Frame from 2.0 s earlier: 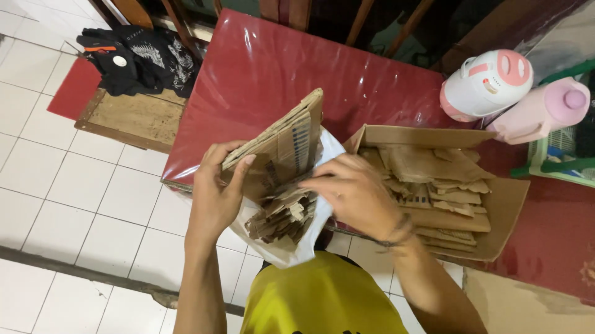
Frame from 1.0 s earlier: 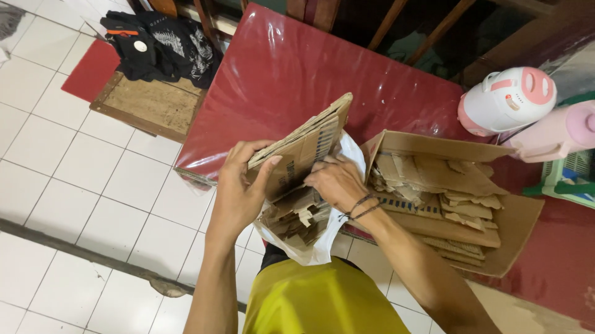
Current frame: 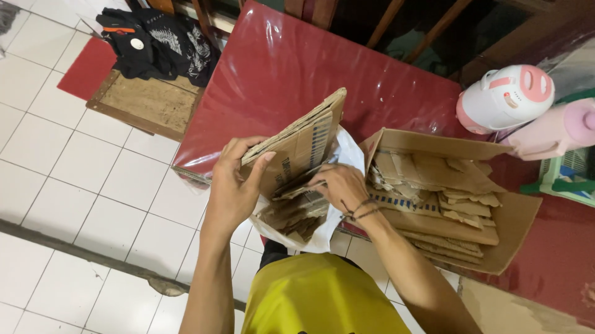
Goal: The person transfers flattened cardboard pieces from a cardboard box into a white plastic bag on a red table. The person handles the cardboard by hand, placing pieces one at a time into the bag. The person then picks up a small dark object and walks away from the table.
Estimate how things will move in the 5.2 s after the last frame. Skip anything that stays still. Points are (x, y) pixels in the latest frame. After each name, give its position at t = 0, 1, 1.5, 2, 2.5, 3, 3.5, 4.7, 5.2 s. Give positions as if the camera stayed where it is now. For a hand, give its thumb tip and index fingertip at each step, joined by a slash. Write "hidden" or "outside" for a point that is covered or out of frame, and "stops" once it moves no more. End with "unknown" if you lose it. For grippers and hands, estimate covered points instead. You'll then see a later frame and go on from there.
plain brown cardboard pieces: (426, 171) (426, 171) (429, 167) (406, 170) (397, 168) (400, 176) (417, 187) (309, 183) (308, 177)
right hand: (313, 187)/(312, 184) (404, 199)/(410, 192) (424, 175)/(433, 172) (414, 188)/(417, 182) (406, 175)/(418, 169) (412, 181)/(441, 168) (427, 192)/(442, 183) (329, 189)/(309, 189) (326, 185)/(312, 174)

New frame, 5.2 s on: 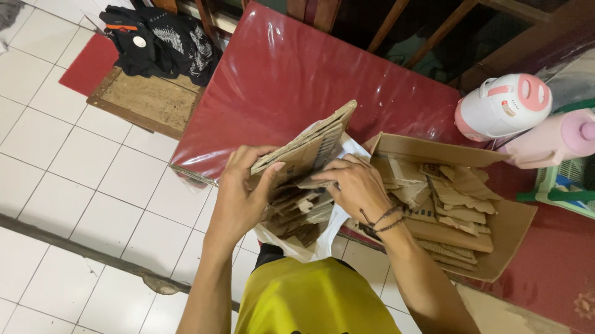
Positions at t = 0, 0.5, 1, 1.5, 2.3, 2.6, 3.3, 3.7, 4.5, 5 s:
plain brown cardboard pieces: (314, 183) (314, 200) (327, 174) (310, 190) (296, 204) (310, 202) hidden hidden hidden hidden
red and blue printed biscuit cardboard piece: hidden hidden hidden hidden hidden hidden (392, 177) (396, 168) (414, 159) (350, 177)
left hand: (280, 166)/(277, 151) (277, 163)/(274, 149) (276, 162)/(272, 148) (276, 162)/(271, 147) (284, 159)/(279, 144) (277, 155)/(273, 142) (281, 158)/(276, 144) (275, 155)/(269, 141) (273, 156)/(270, 143) (279, 155)/(277, 142)
right hand: (330, 190)/(317, 179) (335, 206)/(316, 198) (335, 174)/(336, 165) (317, 194)/(312, 188) (288, 205)/(285, 198) (382, 182)/(388, 169) (404, 171)/(405, 161) (416, 173)/(419, 168) (437, 167)/(444, 160) (373, 181)/(377, 171)

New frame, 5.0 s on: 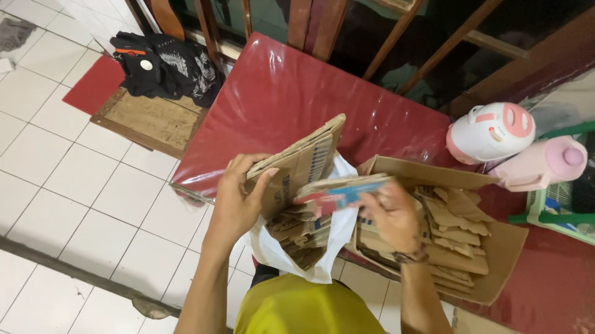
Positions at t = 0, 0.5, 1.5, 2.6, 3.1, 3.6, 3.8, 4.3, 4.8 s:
stack of large flattened cardboard sheets: (299, 165) (294, 166) (293, 165) (292, 154) (299, 154) (292, 155) (293, 153) (293, 158) (295, 159)
red and blue printed biscuit cardboard piece: (342, 193) (293, 207) (294, 213) hidden hidden hidden hidden hidden hidden
torn brown cardboard piece with tape: hidden (394, 198) (394, 198) (394, 198) (389, 189) (399, 183) (413, 187) (377, 191) (302, 210)
left hand: (274, 171)/(272, 159) (269, 173)/(266, 161) (270, 169)/(267, 157) (265, 163)/(262, 151) (271, 162)/(267, 149) (268, 163)/(264, 152) (267, 164)/(262, 153) (268, 164)/(264, 153) (269, 169)/(264, 156)
right hand: (364, 197)/(367, 187) (292, 216)/(287, 200) (318, 245)/(292, 211) (296, 227)/(294, 213) (384, 210)/(396, 187) (400, 188)/(405, 178) (421, 190)/(433, 181) (391, 201)/(392, 186) (319, 210)/(308, 207)

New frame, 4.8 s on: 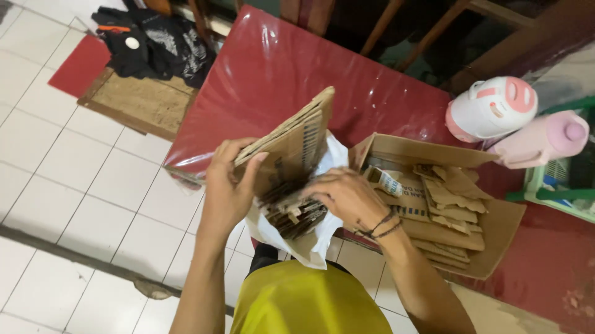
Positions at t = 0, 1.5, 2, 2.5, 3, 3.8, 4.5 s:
cardboard scrap with white and blue label: (386, 182) (386, 182) (386, 182) (386, 182) (386, 182) (372, 177) (403, 167)
right hand: (317, 197)/(306, 194) (308, 196)/(299, 193) (308, 198)/(296, 185) (308, 193)/(303, 192) (302, 183)/(299, 177) (358, 185)/(375, 172) (405, 171)/(413, 166)

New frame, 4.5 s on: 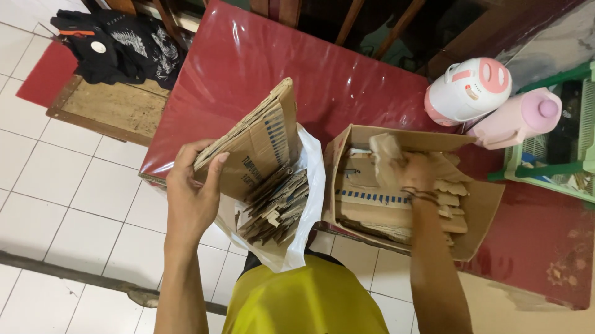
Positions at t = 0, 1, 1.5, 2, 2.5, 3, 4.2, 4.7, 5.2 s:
stack of large flattened cardboard sheets: (253, 142) (268, 149) (263, 147) (263, 146) (262, 148) (260, 149) (262, 147) stops
cardboard scrap with white and blue label: (387, 158) (275, 187) (289, 194) (280, 191) (282, 196) (277, 202) hidden hidden hidden
left hand: (225, 155)/(220, 144) (246, 171)/(239, 156) (242, 168)/(233, 154) (242, 168)/(233, 154) (241, 168)/(234, 154) (240, 168)/(231, 153) (240, 164)/(232, 152) (232, 156)/(224, 145) (235, 154)/(227, 144)
right hand: (389, 161)/(397, 155) (286, 192)/(279, 189) (305, 206)/(292, 207) (290, 192)/(282, 181) (290, 182)/(288, 178) (288, 190)/(286, 185) (299, 236)/(291, 214) (314, 206)/(313, 200) (425, 185)/(426, 181)

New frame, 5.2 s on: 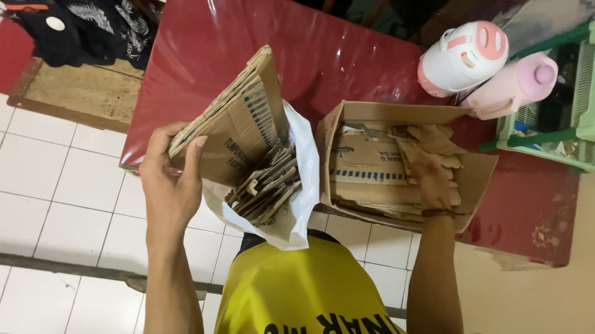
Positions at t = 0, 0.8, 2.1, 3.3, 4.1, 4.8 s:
bunch of jagged cardboard scraps: (431, 153) (431, 153) (429, 155) (391, 158) (244, 177) (246, 186)
left hand: (203, 137)/(193, 126) (201, 139)/(193, 128) (196, 137)/(187, 126) (199, 139)/(191, 129) (217, 160)/(206, 143) (213, 152)/(203, 137)
right hand: (413, 160)/(414, 155) (333, 174)/(332, 166) (398, 147)/(406, 141) (400, 158)/(418, 138) (270, 174)/(256, 171) (253, 176)/(254, 174)

